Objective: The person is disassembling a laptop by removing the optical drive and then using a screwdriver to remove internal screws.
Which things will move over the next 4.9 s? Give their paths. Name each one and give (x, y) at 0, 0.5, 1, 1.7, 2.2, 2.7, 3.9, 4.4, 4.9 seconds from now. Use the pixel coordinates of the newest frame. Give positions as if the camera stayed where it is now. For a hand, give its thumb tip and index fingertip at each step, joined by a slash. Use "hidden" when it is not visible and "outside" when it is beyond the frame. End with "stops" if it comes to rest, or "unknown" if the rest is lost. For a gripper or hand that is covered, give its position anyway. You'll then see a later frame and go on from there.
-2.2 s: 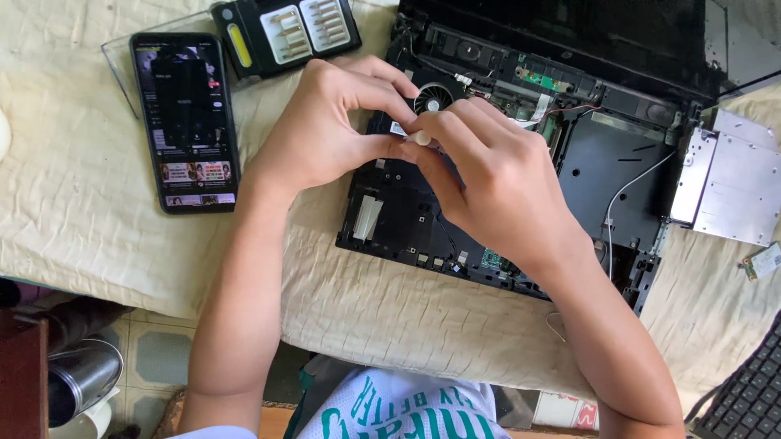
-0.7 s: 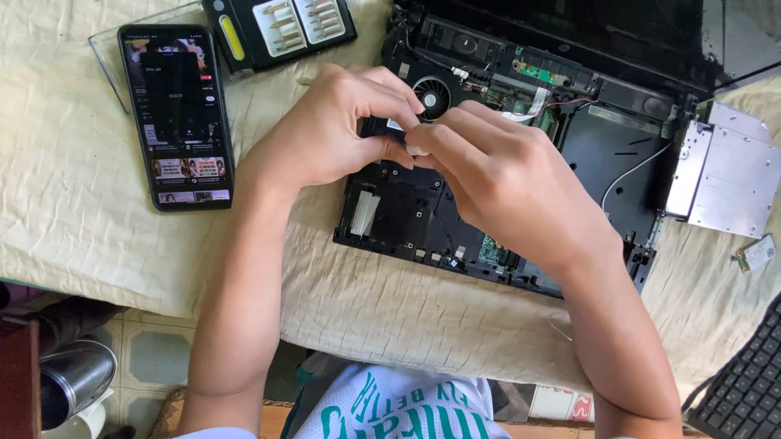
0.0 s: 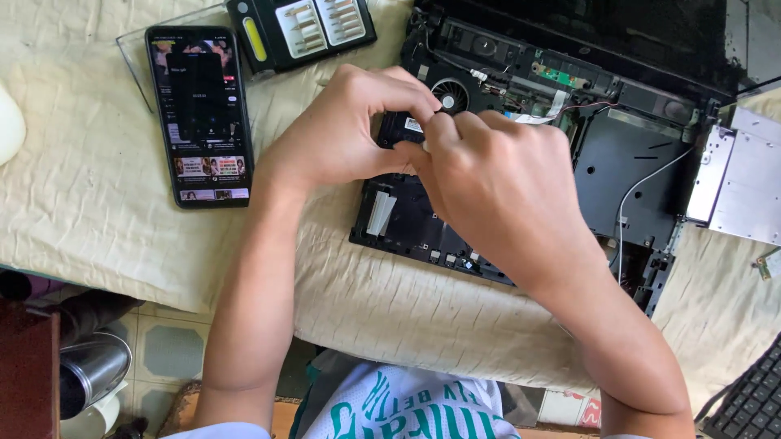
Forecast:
left hand: (426, 155)/(440, 139) (435, 145)/(447, 149) (448, 139)/(442, 136) (437, 154)/(446, 157) (448, 153)/(426, 152) (438, 151)/(450, 150) (451, 168)/(433, 157) (450, 163)/(438, 144) (452, 156)/(444, 143)
right hand: (408, 141)/(456, 155) (486, 138)/(446, 142) (417, 120)/(466, 160) (470, 137)/(458, 160) (424, 121)/(477, 174) (444, 144)/(461, 155) (474, 133)/(455, 142) (414, 137)/(431, 114) (391, 142)/(452, 131)

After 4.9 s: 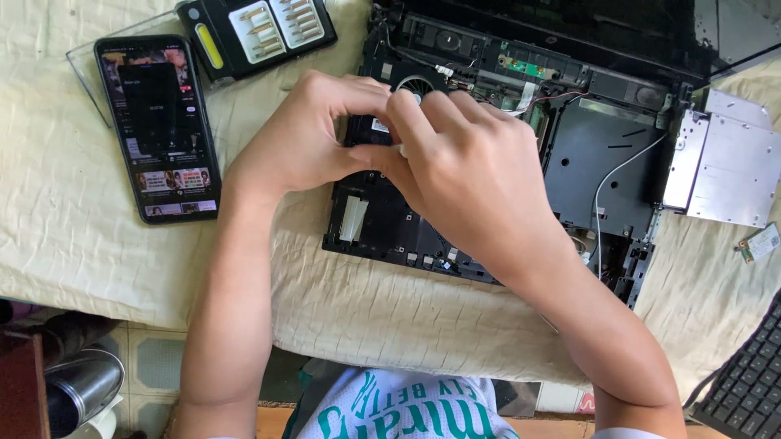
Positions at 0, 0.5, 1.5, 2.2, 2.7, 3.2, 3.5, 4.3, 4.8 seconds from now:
left hand: (418, 157)/(409, 145) (419, 169)/(419, 135) (409, 155)/(411, 148) (409, 151)/(421, 145) (401, 159)/(412, 152) (397, 137)/(414, 158) (394, 143)/(408, 149) (405, 160)/(380, 172) (402, 154)/(403, 147)
right hand: (353, 146)/(415, 132) (400, 134)/(434, 140) (388, 152)/(411, 131) (395, 141)/(415, 141) (356, 143)/(420, 131) (372, 118)/(451, 170) (368, 99)/(436, 153) (370, 121)/(415, 157) (379, 123)/(380, 120)

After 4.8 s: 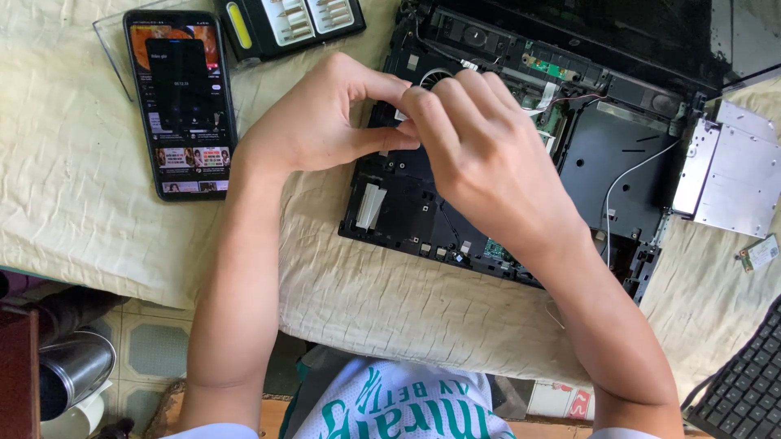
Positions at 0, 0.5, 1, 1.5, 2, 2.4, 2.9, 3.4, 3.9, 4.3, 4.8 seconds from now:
left hand: (429, 142)/(430, 136) (428, 142)/(428, 137) (428, 150)/(425, 137) (441, 160)/(418, 137) (396, 132)/(449, 121) (438, 151)/(432, 130) (446, 173)/(430, 124) (433, 159)/(428, 143) (437, 162)/(447, 138) (433, 150)/(441, 142) (442, 162)/(434, 143)
right hand: (411, 110)/(412, 106) (482, 142)/(399, 115) (416, 108)/(488, 146) (445, 122)/(428, 126) (469, 131)/(437, 147) (422, 134)/(406, 102) (413, 123)/(435, 118) (406, 152)/(417, 141) (444, 110)/(443, 137) (451, 125)/(412, 146) (456, 111)/(439, 139)

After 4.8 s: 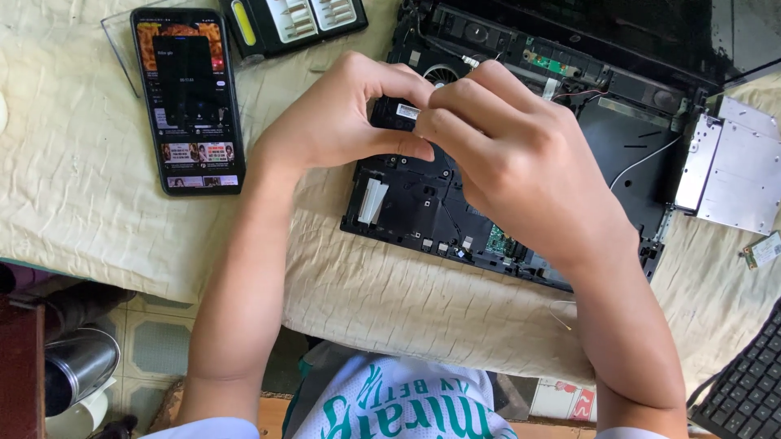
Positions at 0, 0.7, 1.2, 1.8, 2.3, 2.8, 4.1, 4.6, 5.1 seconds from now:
small white screwdriver: hidden (416, 133) (418, 130) (422, 126) hidden hidden (412, 154) (427, 134) (438, 117)
left hand: (443, 155)/(435, 136) (441, 164)/(427, 133) (449, 161)/(440, 122) (434, 148)/(425, 131) (434, 154)/(426, 139) (420, 160)/(429, 150) (429, 176)/(406, 157) (431, 135)/(388, 135) (434, 86)/(397, 100)
right hand: (456, 103)/(439, 131) (465, 113)/(427, 119) (449, 114)/(437, 134) (435, 114)/(415, 108) (462, 125)/(417, 149) (446, 135)/(418, 156) (388, 156)/(452, 164) (467, 77)/(514, 113) (440, 131)/(468, 137)

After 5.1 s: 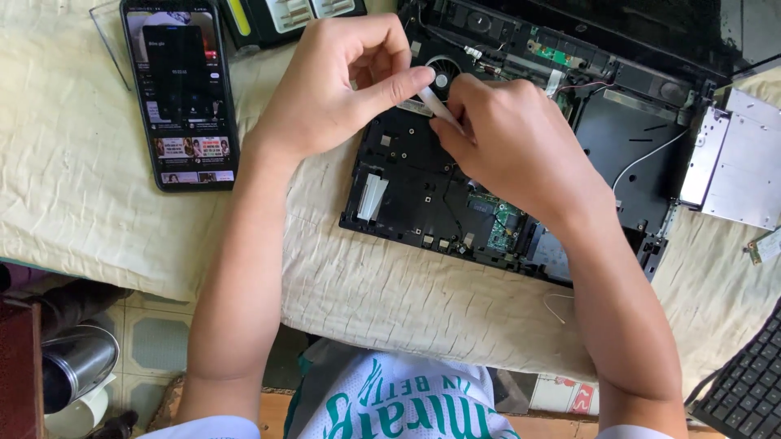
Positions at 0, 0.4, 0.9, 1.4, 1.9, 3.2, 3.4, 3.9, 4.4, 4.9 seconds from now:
small white screwdriver: (441, 109) (433, 126) (423, 129) (421, 144) (410, 151) (395, 140) (393, 139) (384, 120) (405, 129) (392, 136)
left hand: (437, 76)/(399, 90) (426, 75)/(417, 79) (397, 133)/(412, 128) (413, 175)/(421, 148) (422, 176)/(400, 153) (434, 174)/(439, 143) (418, 162)/(405, 154) (395, 134)/(391, 132) (421, 132)/(401, 124) (428, 161)/(390, 163)
right hand: (442, 123)/(471, 130) (433, 144)/(433, 131) (420, 147)/(418, 131) (417, 159)/(429, 140) (404, 129)/(466, 164) (436, 137)/(446, 169) (412, 147)/(401, 149) (405, 122)/(446, 150) (388, 129)/(434, 141) (414, 147)/(395, 144)

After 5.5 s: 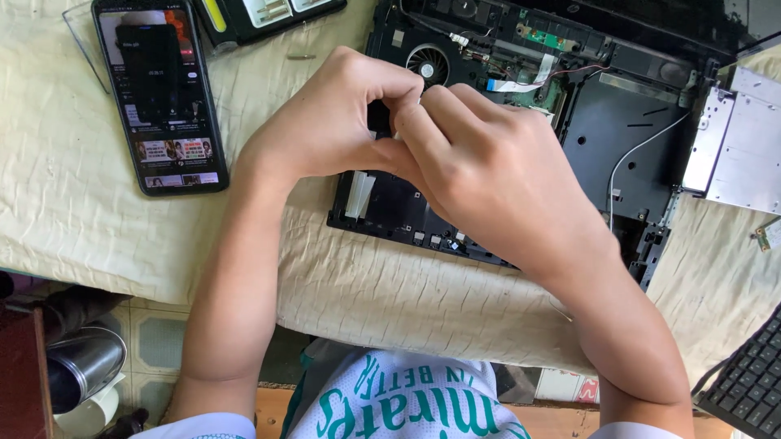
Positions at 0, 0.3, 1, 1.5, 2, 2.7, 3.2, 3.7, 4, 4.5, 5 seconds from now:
small white screwdriver: hidden hidden (455, 162) (449, 155) (466, 146) (453, 160) (463, 158) (461, 160) (460, 161) (450, 165) (474, 161)
left hand: (438, 168)/(380, 133) (417, 169)/(439, 149) (459, 179)/(480, 158) (466, 162)/(452, 162) (469, 163)/(457, 160) (461, 179)/(469, 157) (468, 172)/(459, 164) (459, 191)/(473, 163) (453, 169)/(454, 163) (463, 193)/(472, 157) (473, 172)/(451, 162)
right hand: (378, 140)/(415, 122) (429, 142)/(410, 158) (477, 134)/(473, 154) (453, 139)/(464, 151) (453, 150)/(504, 155) (487, 159)/(485, 172) (442, 162)/(516, 166) (475, 177)/(446, 138) (437, 183)/(466, 151) (494, 169)/(478, 169) (429, 167)/(525, 176)

